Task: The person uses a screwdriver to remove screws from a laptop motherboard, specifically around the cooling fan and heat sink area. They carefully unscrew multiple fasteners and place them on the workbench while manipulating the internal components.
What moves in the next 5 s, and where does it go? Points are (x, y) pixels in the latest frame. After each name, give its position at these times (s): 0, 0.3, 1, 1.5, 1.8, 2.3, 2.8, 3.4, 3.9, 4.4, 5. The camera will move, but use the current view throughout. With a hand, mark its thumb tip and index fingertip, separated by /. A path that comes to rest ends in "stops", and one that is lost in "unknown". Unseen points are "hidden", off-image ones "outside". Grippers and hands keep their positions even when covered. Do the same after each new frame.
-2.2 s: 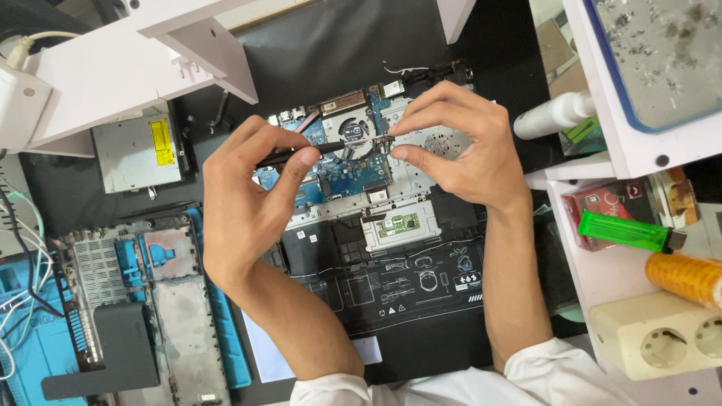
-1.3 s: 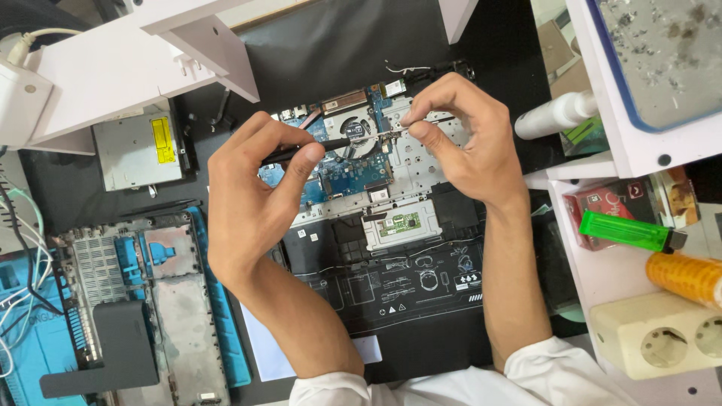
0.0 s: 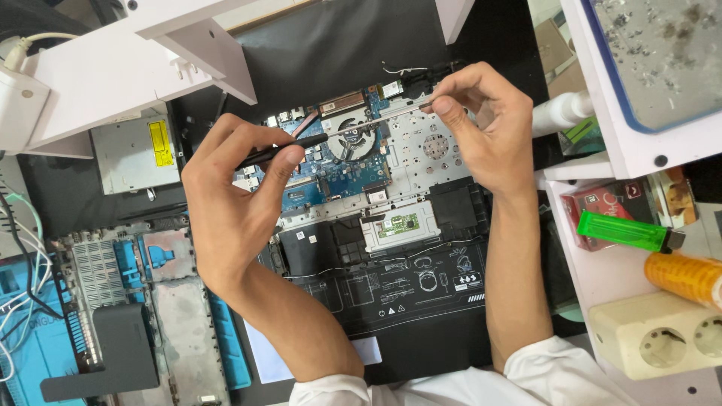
black-handled screwdriver: (326, 136) (321, 137) (315, 138) (328, 145) (332, 144) (333, 154) (336, 159) (339, 159) (340, 161) (332, 158) (324, 151)
left hand: (300, 150)/(283, 136) (296, 146)/(279, 138) (287, 148)/(274, 141) (296, 146)/(285, 147) (302, 149)/(289, 146) (295, 141)/(291, 162) (299, 141)/(296, 171) (311, 159)/(301, 173) (317, 163)/(305, 172) (300, 152)/(296, 171) (292, 147)/(291, 166)
right hand: (431, 102)/(438, 97) (424, 104)/(429, 102) (424, 106)/(423, 100) (401, 125)/(405, 115) (394, 133)/(388, 120) (384, 153)/(392, 130) (385, 150)/(393, 127) (385, 150)/(384, 129) (384, 153)/(384, 137) (410, 120)/(420, 127) (427, 107)/(433, 102)

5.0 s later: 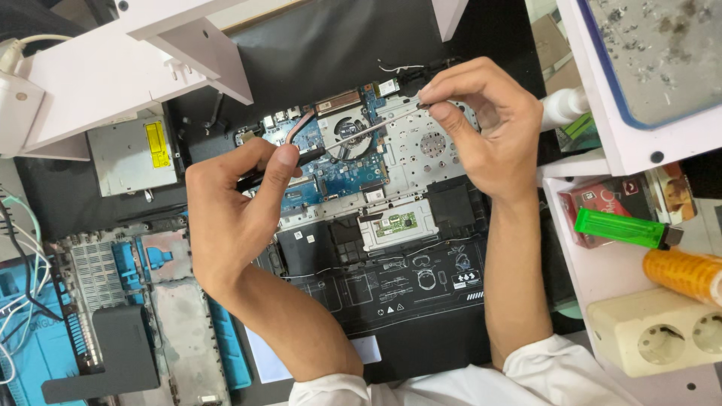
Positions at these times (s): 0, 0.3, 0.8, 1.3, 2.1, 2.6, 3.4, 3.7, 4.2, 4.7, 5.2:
black-handled screwdriver: (324, 150) (325, 151) (337, 158) (336, 160) (336, 159) (328, 152) (301, 131) (312, 120) (349, 75) (376, 63) (403, 54)
left hand: (291, 147)/(291, 166) (291, 147)/(290, 166) (305, 151)/(304, 173) (298, 149)/(303, 178) (302, 150)/(303, 179) (297, 157)/(288, 155) (279, 143)/(266, 135) (293, 127)/(281, 117) (345, 73)/(331, 71) (369, 55)/(355, 50) (403, 49)/(378, 43)
right hand: (426, 106)/(432, 101) (439, 95)/(445, 98) (389, 138)/(390, 125) (396, 144)/(400, 126) (405, 133)/(415, 125) (453, 101)/(459, 107) (413, 105)/(413, 75) (408, 110)/(399, 88) (406, 110)/(397, 90) stops

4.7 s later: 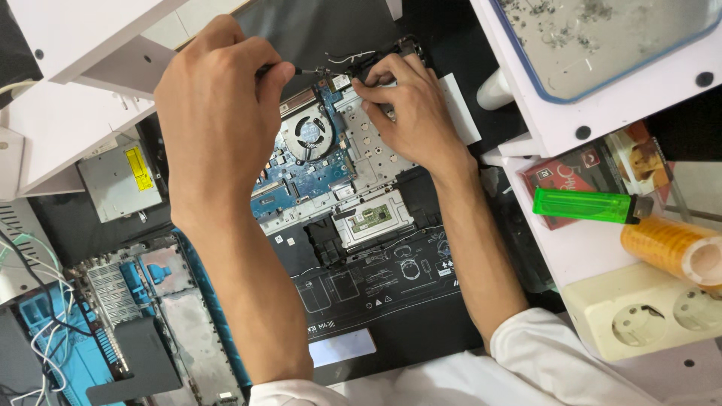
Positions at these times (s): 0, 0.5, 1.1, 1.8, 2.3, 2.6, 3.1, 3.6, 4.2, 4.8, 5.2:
black-handled screwdriver: (299, 71) (323, 58) (277, 124) (282, 162) (272, 166) (275, 170) (278, 170) (279, 173) (282, 176) stops
left hand: (289, 65)/(273, 63) (321, 53)/(294, 51) (242, 121)/(233, 135) (241, 156)/(249, 173) (228, 162)/(237, 176) (231, 163)/(243, 186) (232, 160)/(246, 193) (232, 166)/(251, 199) (247, 178)/(251, 199) (248, 175)/(254, 213) (248, 172)/(261, 211)
right hand: (366, 104)/(353, 85) (364, 99)/(354, 90) (360, 102)/(359, 91) (327, 138)/(305, 123) (335, 166)/(325, 145) (331, 167)/(329, 148) (334, 164)/(335, 145) (338, 161)/(339, 141) (337, 160)/(339, 142) (337, 159)/(339, 137) (335, 172)/(324, 149)

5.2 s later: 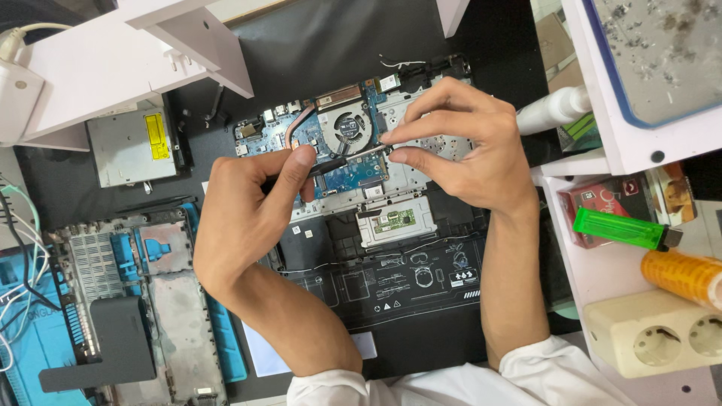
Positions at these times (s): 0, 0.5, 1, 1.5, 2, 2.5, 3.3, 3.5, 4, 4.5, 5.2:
black-handled screwdriver: (344, 160) (346, 161) (336, 144) (337, 152) (342, 153) (346, 155) (351, 156) (350, 155) (320, 160) (326, 166) (317, 133)
left hand: (309, 148)/(306, 191) (314, 149)/(309, 189) (306, 148)/(297, 157) (304, 151)/(298, 166) (316, 160)/(304, 162) (316, 155)/(307, 178) (323, 155)/(314, 180) (322, 156)/(312, 176) (287, 168)/(280, 168) (293, 175)/(283, 170) (287, 144)/(275, 143)
right hand: (391, 161)/(391, 136) (396, 155)/(405, 136) (475, 79)/(466, 88) (408, 124)/(414, 114) (391, 156)/(403, 129) (394, 142)/(399, 128) (396, 144)/(404, 131) (397, 145)/(410, 135) (448, 123)/(464, 113) (466, 129)/(471, 116) (440, 86)/(444, 52)

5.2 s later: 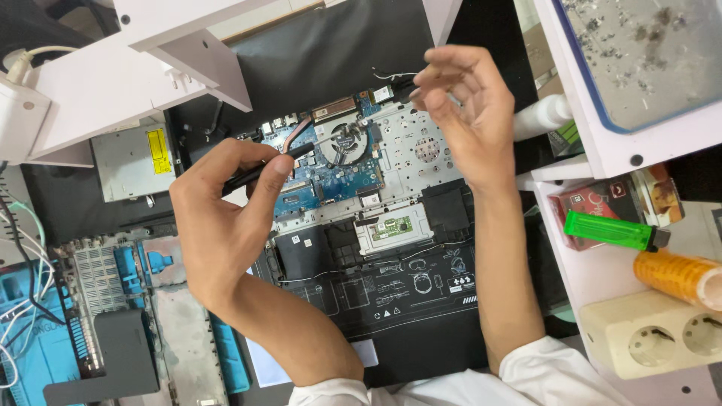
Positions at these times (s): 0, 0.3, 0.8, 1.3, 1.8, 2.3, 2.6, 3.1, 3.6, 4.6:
black-handled screwdriver: (312, 145) (295, 134) (320, 117) (354, 76) (367, 71) (380, 71) (389, 69) (395, 63) (400, 63) (384, 56)
left hand: (285, 157)/(273, 157) (275, 145)/(263, 146) (309, 117)/(300, 107) (339, 76)/(329, 75) (355, 65)/(339, 69) (368, 64)/(353, 64) (377, 62)/(366, 63) (388, 48)/(377, 44) (385, 44)/(386, 39) (373, 43)/(358, 45)
right hand: (429, 98)/(433, 66) (394, 111)/(391, 90) (392, 116)/(385, 98) (395, 116)/(388, 98) (394, 115)/(387, 98) (394, 114)/(388, 101) (394, 114)/(387, 102) (395, 114)/(386, 102) (396, 114)/(386, 101) (400, 111)/(399, 103)

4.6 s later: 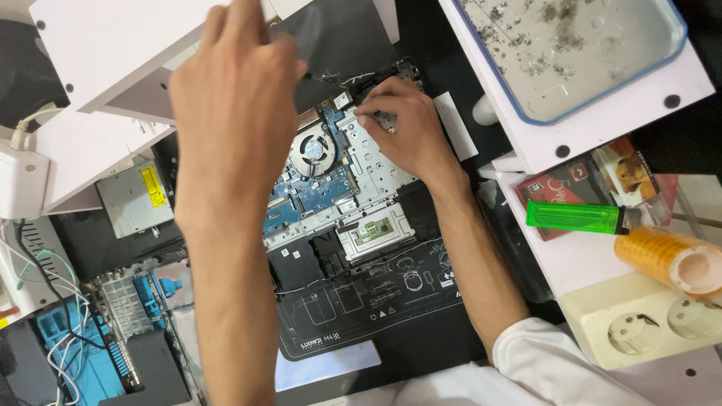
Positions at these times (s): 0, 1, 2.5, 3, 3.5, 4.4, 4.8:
black-handled screwdriver: (309, 76) (279, 167) (253, 170) (257, 166) (264, 163) (282, 109) (291, 99)
left hand: (295, 66)/(280, 70) (251, 169)/(244, 163) (219, 179)/(215, 180) (223, 173)/(220, 177) (239, 172)/(232, 173) (266, 113)/(257, 112) (278, 99)/(267, 99)
right hand: (360, 118)/(358, 110) (321, 148)/(308, 139) (353, 120)/(355, 115) (354, 119)/(356, 113) (350, 114)/(346, 99) (365, 121)/(353, 108) (366, 121)/(353, 108)

